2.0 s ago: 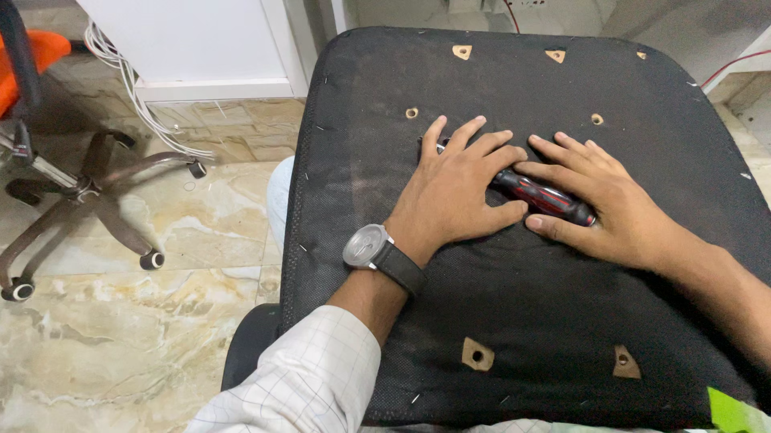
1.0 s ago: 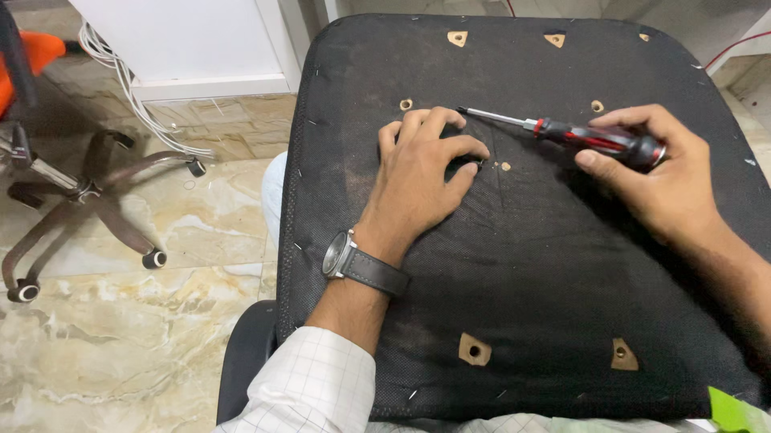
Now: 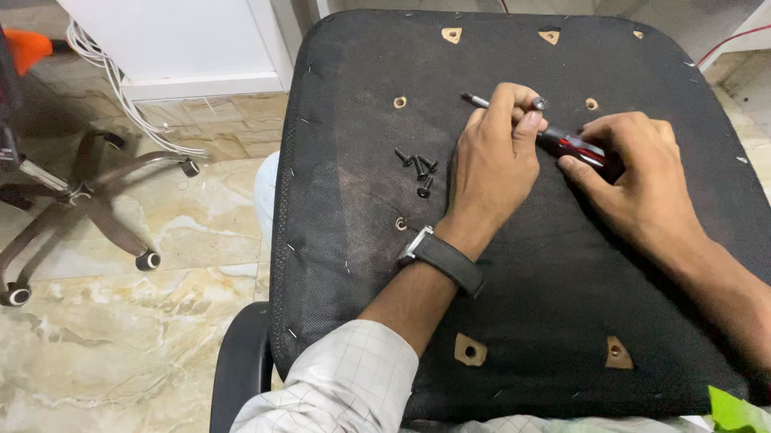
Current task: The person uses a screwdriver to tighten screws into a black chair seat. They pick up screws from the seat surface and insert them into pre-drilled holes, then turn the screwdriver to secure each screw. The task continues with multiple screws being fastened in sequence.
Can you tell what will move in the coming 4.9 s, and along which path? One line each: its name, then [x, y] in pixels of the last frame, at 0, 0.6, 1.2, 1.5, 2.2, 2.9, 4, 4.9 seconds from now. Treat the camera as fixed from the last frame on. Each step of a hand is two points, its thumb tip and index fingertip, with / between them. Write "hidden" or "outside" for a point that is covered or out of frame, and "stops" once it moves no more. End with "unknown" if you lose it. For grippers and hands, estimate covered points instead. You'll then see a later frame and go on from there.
red and black screwdriver: [548, 136] [579, 133] [661, 66] [705, 29] [723, 24] [702, 43] [721, 42] [719, 40]
black screw: [540, 105] [575, 102] [591, 101] [601, 89] hidden hidden [605, 92] [603, 95]
left hand: [537, 114]/[535, 106] [575, 112]/[567, 104] [591, 110]/[580, 109] [593, 101]/[592, 99] [600, 119]/[594, 90] [590, 102]/[581, 88] [599, 105]/[583, 90] [603, 101]/[590, 91]
right hand: [569, 166]/[587, 137] [588, 160]/[609, 142] [675, 116]/[708, 103] [762, 51]/[763, 45] outside/[758, 10] outside/[741, 18] outside/[723, 20] [653, 59]/[638, 66]

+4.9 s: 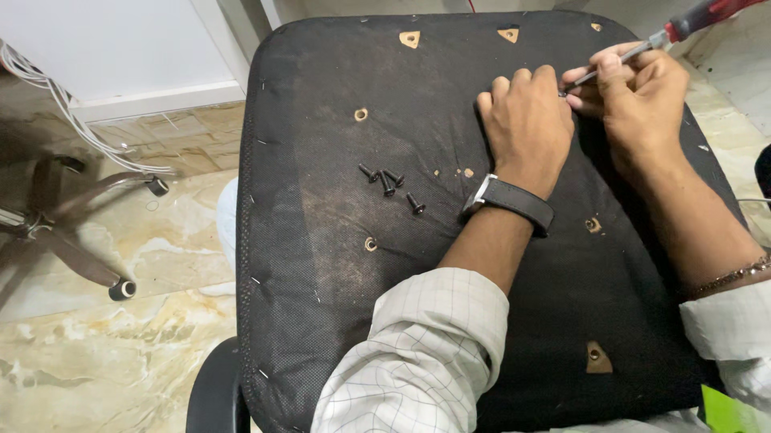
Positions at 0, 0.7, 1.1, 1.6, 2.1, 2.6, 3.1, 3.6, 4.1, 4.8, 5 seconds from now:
red and black screwdriver: [670, 34] [628, 32] [636, 28] [649, 28] [640, 35] [618, 21] [632, 31] [633, 18] [632, 20] [643, 22] [645, 29]
left hand: [563, 99]/[550, 90] [563, 99]/[550, 99] [559, 101]/[546, 99] [564, 109]/[541, 92] [559, 100]/[547, 97] [564, 99]/[547, 97] [565, 99]/[554, 88] [571, 94]/[552, 97] [563, 96]/[551, 97] [578, 97]/[570, 85] [597, 104]/[613, 101]
right hand: [609, 55]/[595, 62] [589, 59]/[576, 76] [594, 56]/[577, 78] [597, 52]/[587, 76] [599, 61]/[577, 75] [584, 62]/[572, 77] [576, 68]/[575, 77] [588, 52]/[591, 70] [597, 54]/[595, 64] [601, 56]/[600, 67] [600, 56]/[602, 66]

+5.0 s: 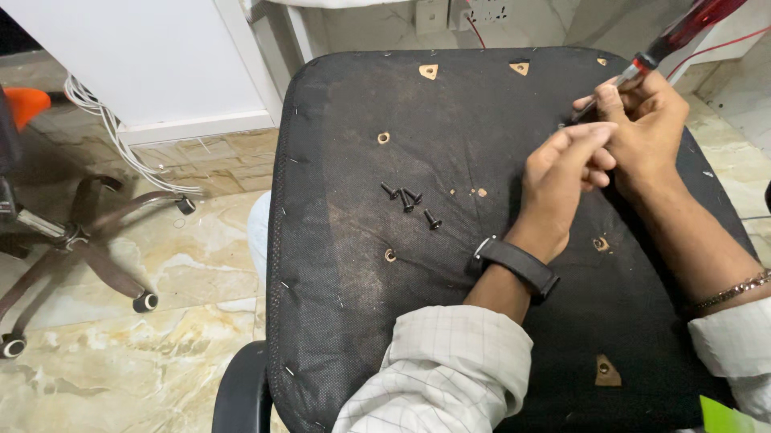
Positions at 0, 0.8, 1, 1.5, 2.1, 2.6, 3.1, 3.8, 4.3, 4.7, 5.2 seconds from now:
red and black screwdriver: [646, 61] [642, 57] [639, 59] [644, 57] [646, 62] [637, 58] [610, 62] [650, 58] [644, 60] [645, 60] [625, 59]
left hand: [601, 129]/[615, 127] [572, 160]/[565, 125] [572, 182]/[561, 138] [567, 178]/[556, 158] [547, 175]/[520, 119] [546, 178]/[526, 129] [564, 170]/[542, 127] [577, 147]/[559, 114] [573, 151]/[558, 120] [575, 150]/[560, 122] [545, 177]/[531, 132]
right hand: [604, 85]/[606, 94] [603, 83]/[598, 80] [595, 81]/[594, 86] [602, 84]/[592, 89] [599, 84]/[577, 76] [594, 88]/[577, 88] [576, 92]/[587, 97] [604, 80]/[594, 78] [609, 83]/[593, 83] [603, 78]/[590, 95] [588, 91]/[589, 102]

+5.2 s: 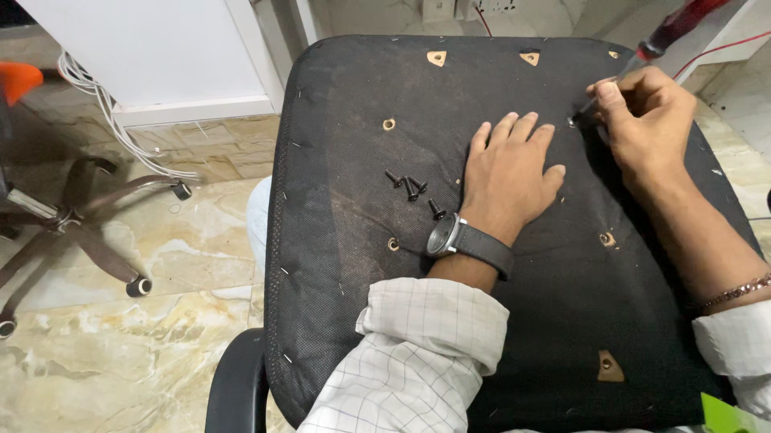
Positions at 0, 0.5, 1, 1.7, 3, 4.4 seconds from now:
red and black screwdriver: [647, 52] [662, 54] [670, 52] [647, 49] stops
right hand: [607, 85]/[606, 96] [617, 75]/[613, 91] [627, 75]/[613, 82] [610, 83]/[608, 90] [607, 86]/[595, 84] [607, 82]/[594, 86]

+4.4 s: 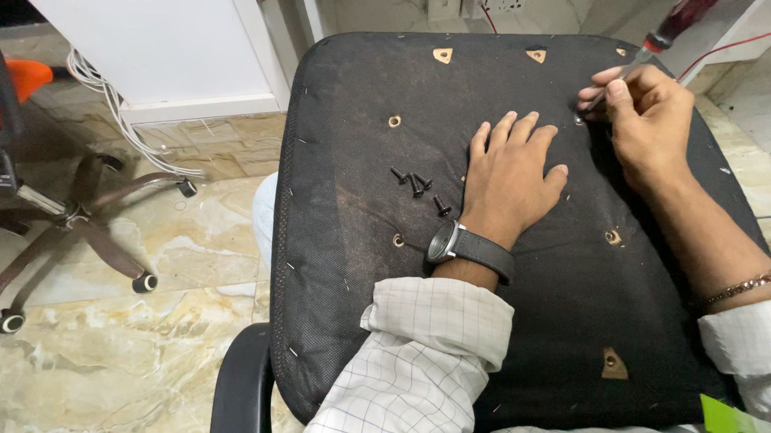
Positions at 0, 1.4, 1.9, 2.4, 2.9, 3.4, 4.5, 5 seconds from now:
right hand: [612, 81]/[599, 84] [609, 79]/[610, 93] [608, 85]/[612, 93] [604, 79]/[606, 97] [602, 84]/[602, 92] [611, 85]/[598, 89] [609, 85]/[599, 81] [607, 83]/[599, 79]

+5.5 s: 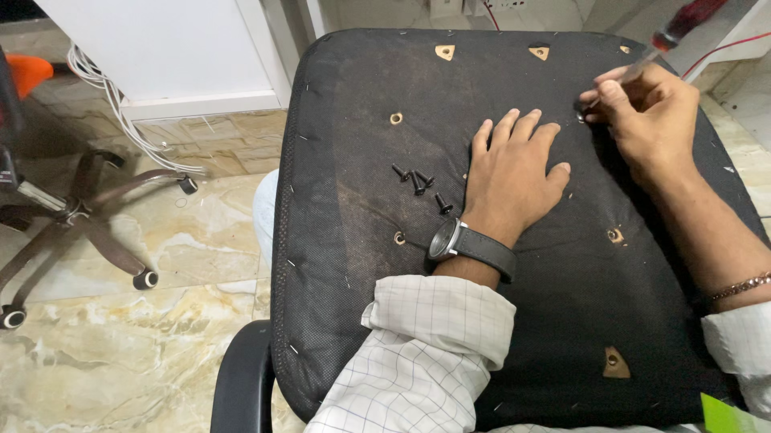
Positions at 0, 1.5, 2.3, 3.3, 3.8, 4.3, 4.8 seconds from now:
red and black screwdriver: [663, 42] [652, 36] [647, 43] [612, 35] [664, 53] [687, 43] [672, 42]
right hand: [604, 80]/[601, 84] [604, 82]/[602, 90] [597, 83]/[615, 91] [590, 93]/[606, 82] [620, 83]/[634, 58] [628, 80]/[645, 65] [620, 85]/[636, 67]

